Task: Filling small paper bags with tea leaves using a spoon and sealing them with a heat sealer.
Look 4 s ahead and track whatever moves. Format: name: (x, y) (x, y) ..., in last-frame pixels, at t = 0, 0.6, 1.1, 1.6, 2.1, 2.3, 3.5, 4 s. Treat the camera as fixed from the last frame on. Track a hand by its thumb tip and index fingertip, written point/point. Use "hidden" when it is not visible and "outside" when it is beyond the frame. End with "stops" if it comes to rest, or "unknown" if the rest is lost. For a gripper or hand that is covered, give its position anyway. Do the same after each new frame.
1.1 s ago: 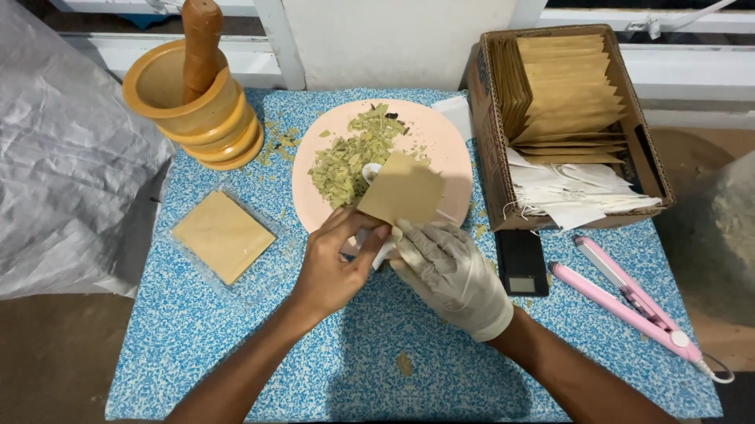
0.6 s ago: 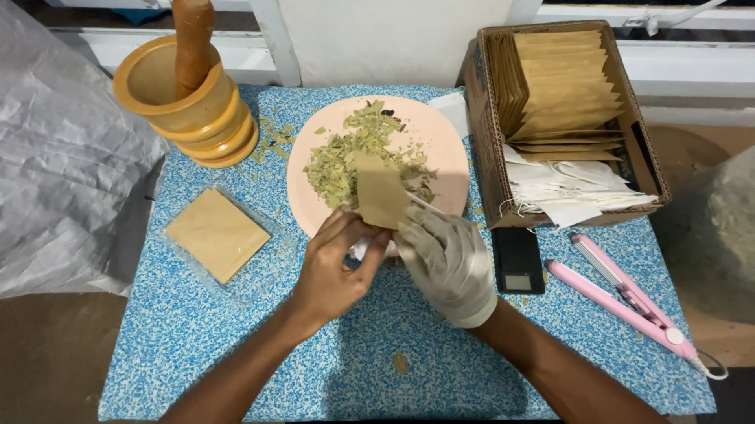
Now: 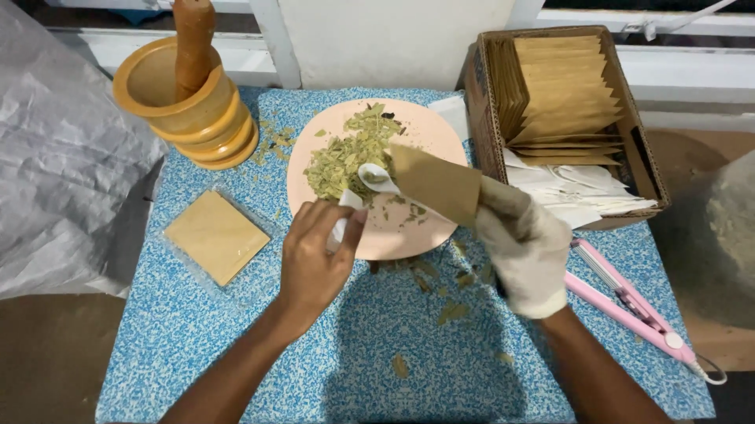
brown paper pouch: (435, 185) (412, 210) (410, 209) (405, 209) (407, 210) stops
white tea bag: (346, 216) (352, 234) (346, 233) (346, 231) (346, 223) (348, 223) (348, 216) (351, 216)
left hand: (362, 212)/(360, 217) (349, 213)/(358, 220) stops
right hand: (466, 204)/(462, 184) (472, 209)/(474, 187) (459, 212)/(464, 198) (467, 215)/(455, 201) (461, 209)/(462, 194) (456, 211)/(456, 196) (458, 215)/(451, 203) (447, 213)/(450, 199)

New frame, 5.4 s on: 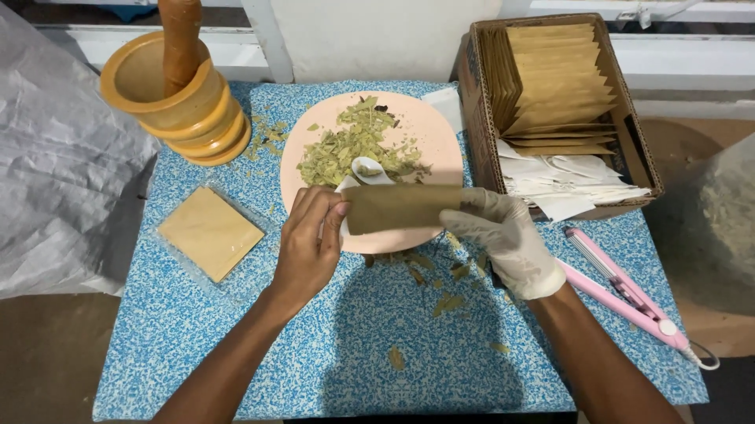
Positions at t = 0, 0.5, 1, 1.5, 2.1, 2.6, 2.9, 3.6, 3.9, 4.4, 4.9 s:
brown paper pouch: (402, 207) (405, 209) (406, 210) (409, 210) (410, 211) (416, 207) (416, 205) (412, 216) (413, 218) stops
left hand: (343, 203)/(349, 215) (343, 204)/(351, 216) (345, 207)/(353, 217) (348, 208)/(357, 216) (353, 207)/(359, 212) (360, 215)/(363, 218) (361, 214)/(360, 218) (351, 208)/(356, 211) (351, 209)/(356, 213) (349, 207)/(355, 209) (357, 215)/(356, 213)
right hand: (450, 221)/(447, 204) (453, 222)/(449, 215) (457, 228)/(454, 233) (445, 228)/(438, 225) (452, 229)/(440, 229) (456, 229)/(440, 220) (468, 236)/(455, 230) (466, 228)/(449, 222) (463, 225)/(449, 219) (462, 230)/(444, 229) (468, 232)/(455, 227)

